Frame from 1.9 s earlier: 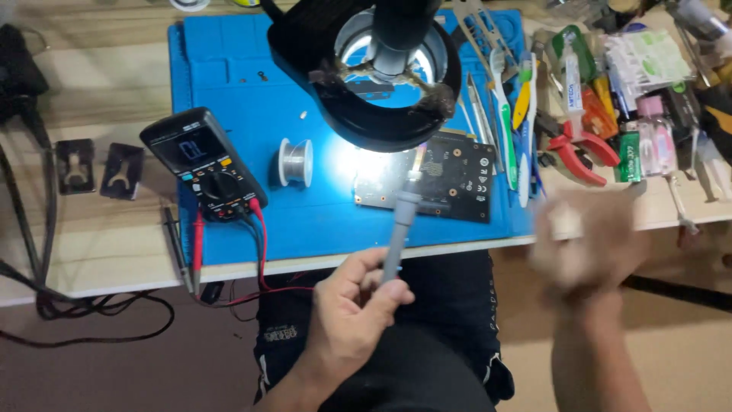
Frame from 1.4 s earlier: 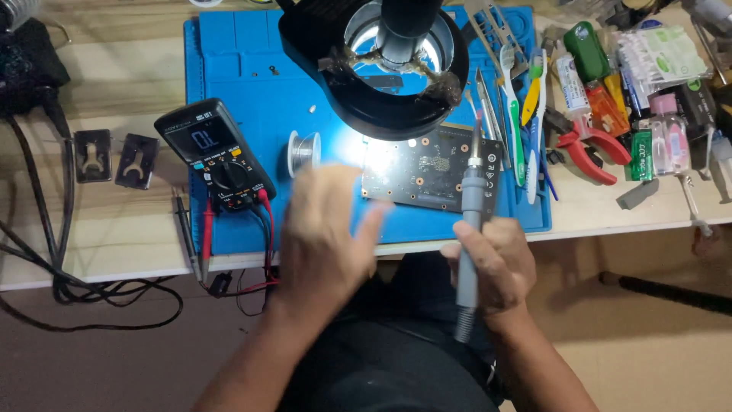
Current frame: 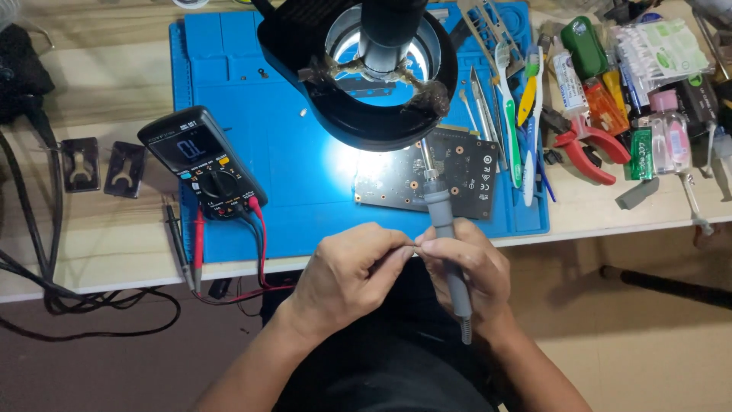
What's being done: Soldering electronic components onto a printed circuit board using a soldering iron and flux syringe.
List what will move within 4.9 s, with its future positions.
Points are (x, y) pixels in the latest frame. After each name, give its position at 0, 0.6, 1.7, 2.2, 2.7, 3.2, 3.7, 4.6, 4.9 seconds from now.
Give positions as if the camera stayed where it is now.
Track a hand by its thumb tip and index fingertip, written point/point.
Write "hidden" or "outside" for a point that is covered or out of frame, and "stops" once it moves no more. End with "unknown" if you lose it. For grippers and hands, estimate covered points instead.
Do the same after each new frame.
grey soldering iron: (441, 220) (475, 198) stops
white spool of solder wire: hidden (322, 184) (335, 200) stops
left hand: (412, 245)/(416, 247) (342, 165)/(345, 177) (336, 158)/(329, 182) stops
right hand: (415, 247)/(418, 248) (483, 221)/(481, 185) (486, 198)/(475, 186) stops

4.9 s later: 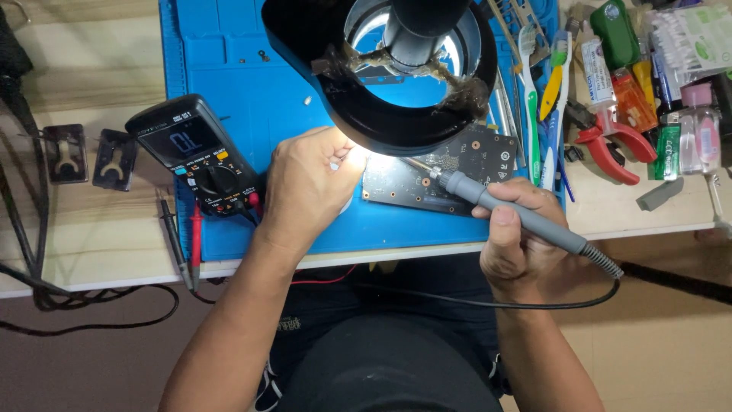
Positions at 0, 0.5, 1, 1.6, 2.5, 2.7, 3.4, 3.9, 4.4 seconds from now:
grey soldering iron: (489, 199) (487, 200) (492, 200) (483, 200) (510, 173) (490, 147) (493, 131) (504, 139) (527, 139)
white spool of solder wire: (343, 201) (343, 202) (340, 200) (341, 201) hidden hidden hidden hidden (262, 149)
left hand: (343, 152)/(332, 180) (343, 153)/(330, 180) (339, 144)/(330, 175) (343, 149)/(334, 178) (336, 142)/(331, 155) (319, 137)/(326, 146) (280, 88)/(301, 67) (283, 89)/(300, 75) (332, 166)/(333, 169)
right hand: (505, 202)/(492, 190) (503, 201)/(491, 189) (508, 207)/(497, 191) (500, 204)/(489, 192) (486, 209)/(492, 178) (428, 240)/(467, 168) (425, 236)/(470, 146) (428, 236)/(485, 153) (432, 241)/(498, 166)

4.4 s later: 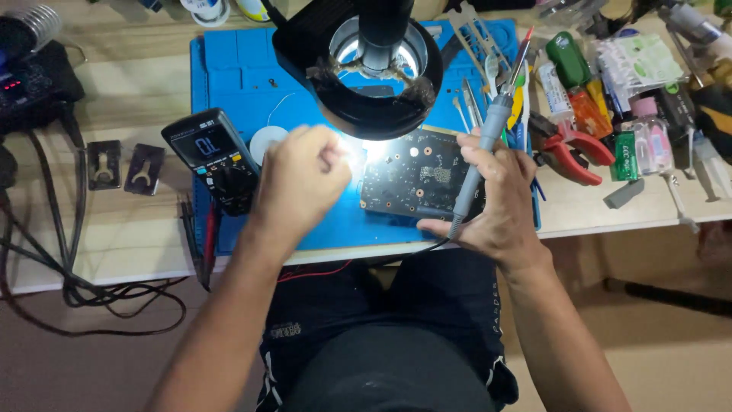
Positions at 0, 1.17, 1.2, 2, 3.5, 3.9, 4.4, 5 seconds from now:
grey soldering iron: (489, 133) (563, 179) (565, 179) (549, 160) (516, 161) (516, 161) (517, 159) (519, 148)
black graphics card circuit board: (427, 174) (489, 181) (492, 179) (482, 171) (459, 172) stops
left hand: (328, 159)/(329, 163) (399, 196)/(402, 185) (397, 195)/(401, 184) (425, 179)/(423, 169) (415, 168)/(419, 152) (415, 173)/(415, 158) (408, 172)/(412, 155) (407, 168)/(412, 155)
right hand: (417, 228)/(466, 155) (490, 209)/(531, 215) (502, 209)/(544, 215) (497, 195)/(544, 180) (478, 183)/(514, 171) stops

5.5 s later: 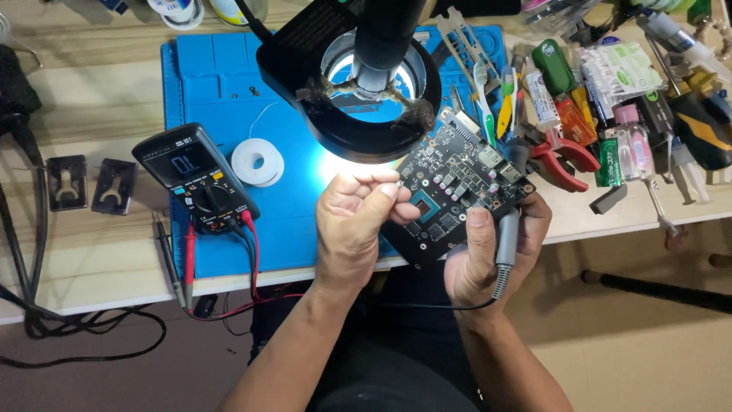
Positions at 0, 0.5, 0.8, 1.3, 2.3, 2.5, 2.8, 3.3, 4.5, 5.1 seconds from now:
small silver capacitor: (399, 184) (400, 183) hidden hidden (423, 194) (425, 187) hidden hidden hidden hidden
left hand: (395, 187)/(397, 173) (393, 186)/(397, 172) (399, 191)/(398, 180) (395, 195)/(400, 185) (417, 200)/(415, 185) (422, 192)/(420, 176) (431, 176)/(439, 162) (449, 167)/(460, 156) (446, 173)/(456, 167) (445, 174)/(456, 168)
right hand: (476, 202)/(511, 188) (479, 203)/(513, 189) (478, 205)/(513, 189) (472, 199)/(510, 183) (472, 197)/(505, 182) (469, 197)/(507, 183) (469, 200)/(509, 185) (467, 203)/(506, 187) (462, 209)/(507, 193) (461, 208)/(508, 191)

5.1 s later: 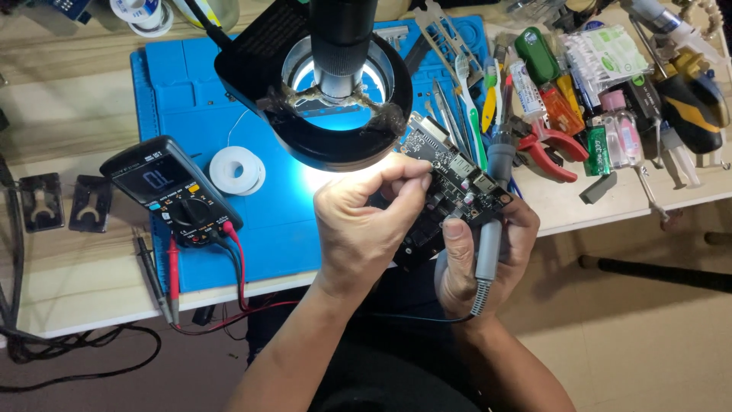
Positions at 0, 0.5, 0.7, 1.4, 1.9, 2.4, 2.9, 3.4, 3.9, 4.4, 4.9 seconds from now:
grey soldering iron: (499, 174) (497, 174) (496, 173) (499, 182) (528, 207) (522, 211) (504, 212) (471, 226) (419, 226) (393, 221) (391, 220)
black graphics card circuit board: (441, 190) (440, 189) (440, 189) (439, 192) (456, 194) (451, 196) (433, 201) (408, 211) (386, 207) (373, 209) (375, 209)
small silver capacitor: hidden hidden hidden hidden (447, 187) (441, 192) (426, 189) hidden hidden hidden hidden
left hand: (425, 176)/(436, 170) (417, 174)/(435, 166) (414, 172)/(431, 164) (427, 179)/(431, 172) (444, 192)/(438, 188) (444, 198)/(432, 189) (430, 197)/(420, 183) (387, 237)/(395, 199) (358, 242)/(360, 196) (343, 219)/(341, 195) (340, 219)/(342, 207)
right hand: (445, 209)/(492, 189) (447, 207)/(492, 189) (448, 210)/(491, 192) (439, 218)/(486, 206) (454, 242)/(501, 244) (451, 242)/(484, 243) (433, 241)/(459, 244) (407, 256)/(431, 257) (376, 258)/(377, 251) (362, 247)/(352, 243) (359, 247)/(350, 241)

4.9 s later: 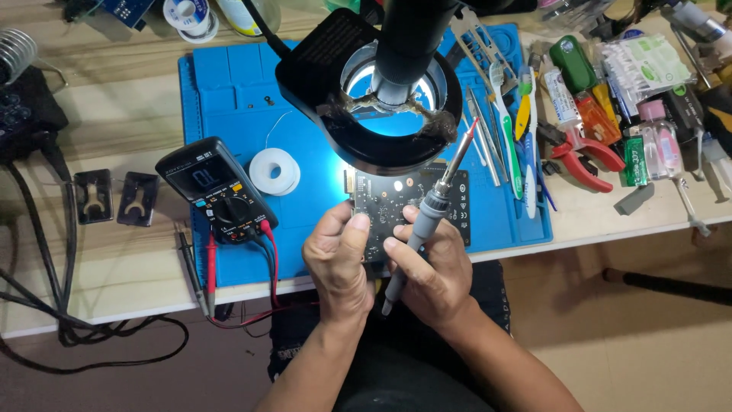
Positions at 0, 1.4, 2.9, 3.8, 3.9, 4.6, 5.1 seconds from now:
grey soldering iron: (426, 223) (556, 209) (548, 185) (548, 185) (549, 185) (549, 183) (542, 183)
black graphics card circuit board: (409, 212) (479, 204) (478, 192) stops
left hand: (375, 220)/(377, 208) (465, 200)/(462, 197) (450, 185)/(450, 187) (462, 189)/(461, 176) (463, 188)/(462, 175) (457, 186)/(458, 173) (458, 184)/(456, 171)
right hand: (392, 249)/(385, 242) (492, 258)/(535, 252) (501, 233)/(538, 220) (501, 233)/(534, 221) (502, 233)/(534, 220) (497, 235)/(533, 220) (499, 233)/(539, 212)

